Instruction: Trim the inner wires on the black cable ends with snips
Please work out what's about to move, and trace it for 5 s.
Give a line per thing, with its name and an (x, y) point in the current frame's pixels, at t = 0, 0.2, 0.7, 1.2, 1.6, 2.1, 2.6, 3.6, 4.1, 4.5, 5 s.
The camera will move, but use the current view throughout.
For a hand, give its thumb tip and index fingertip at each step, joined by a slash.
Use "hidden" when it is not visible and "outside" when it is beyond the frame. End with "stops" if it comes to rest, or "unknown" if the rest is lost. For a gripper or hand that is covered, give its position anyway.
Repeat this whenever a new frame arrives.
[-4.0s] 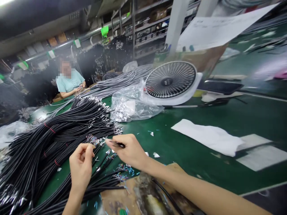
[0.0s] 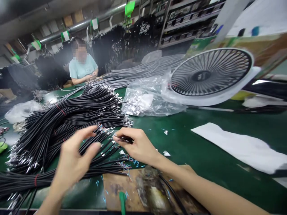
black thread snips: (127, 139) (127, 139) (127, 133) (128, 147) (128, 141) (128, 144) stops
black cable: (102, 152) (102, 143) (97, 149) (98, 151) (95, 151) (95, 153) (95, 153) (96, 153) (95, 150) (97, 152) (94, 152)
right hand: (117, 137)/(116, 143) (116, 135)/(116, 141) (111, 134)/(117, 143) (116, 142)/(112, 145) (115, 144)/(110, 142) (113, 139)/(116, 152) (112, 139)/(117, 154) (112, 138)/(110, 152) (113, 137)/(114, 149) (113, 136)/(113, 148) (113, 138)/(117, 152)

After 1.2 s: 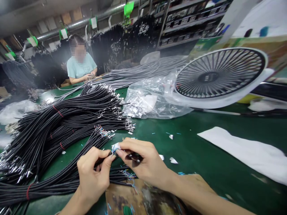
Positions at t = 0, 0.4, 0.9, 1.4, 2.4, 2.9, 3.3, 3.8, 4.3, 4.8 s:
black thread snips: (135, 158) (135, 151) (135, 155) stops
left hand: (111, 154)/(112, 160) (105, 154)/(107, 159) (101, 156)/(106, 160) (102, 155)/(108, 158) (103, 159)/(111, 153) (101, 154)/(108, 156) (103, 151)/(109, 163) (104, 155)/(109, 159) (105, 157)/(107, 155) (104, 154)/(108, 169)
right hand: (120, 151)/(116, 154) (120, 154)/(113, 151) (118, 149)/(121, 164) (117, 148)/(122, 166) (116, 148)/(114, 163) (118, 146)/(118, 160) (117, 145)/(116, 158) (117, 147)/(121, 163) (117, 146)/(116, 160) (118, 148)/(121, 164)

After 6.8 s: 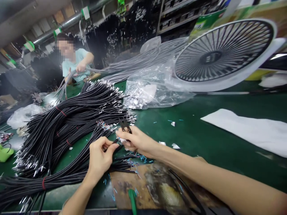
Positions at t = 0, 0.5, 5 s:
black thread snips: (126, 128) (137, 116) hidden
left hand: (116, 144)/(114, 151) (115, 143)/(112, 152) (126, 166)/(128, 155)
right hand: (114, 132)/(124, 139) (127, 110)/(137, 122) unknown

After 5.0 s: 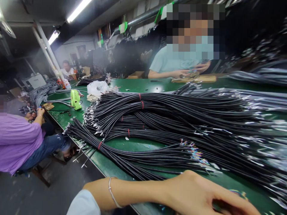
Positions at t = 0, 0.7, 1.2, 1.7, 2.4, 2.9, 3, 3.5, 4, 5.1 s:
black cable: hidden hidden (215, 188) (218, 186) (231, 192) (213, 186) (212, 186) (216, 186) (233, 192) (230, 190)
left hand: outside outside (261, 202)/outside (242, 195)/(236, 205) outside (264, 209)/outside (256, 204)/(240, 209) (254, 200)/(248, 213) (259, 198)/(246, 212) (280, 203)/(245, 212)

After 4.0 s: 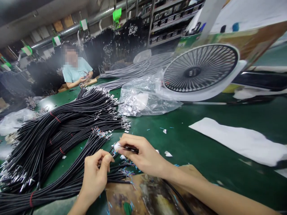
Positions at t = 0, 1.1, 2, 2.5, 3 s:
black thread snips: (131, 149) (137, 145) (136, 158) (126, 159) (124, 151)
left hand: (110, 154)/(114, 165) (110, 154)/(112, 167) (110, 154)/(106, 165) (110, 151)/(107, 159) (114, 152)/(111, 157)
right hand: (117, 146)/(120, 154) (119, 147)/(114, 142) (124, 149)/(115, 147) (116, 154)/(110, 148) (119, 149)/(111, 144)

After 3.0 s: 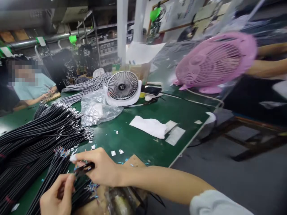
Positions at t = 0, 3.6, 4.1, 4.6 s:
black cable: (63, 188) hidden hidden (70, 198)

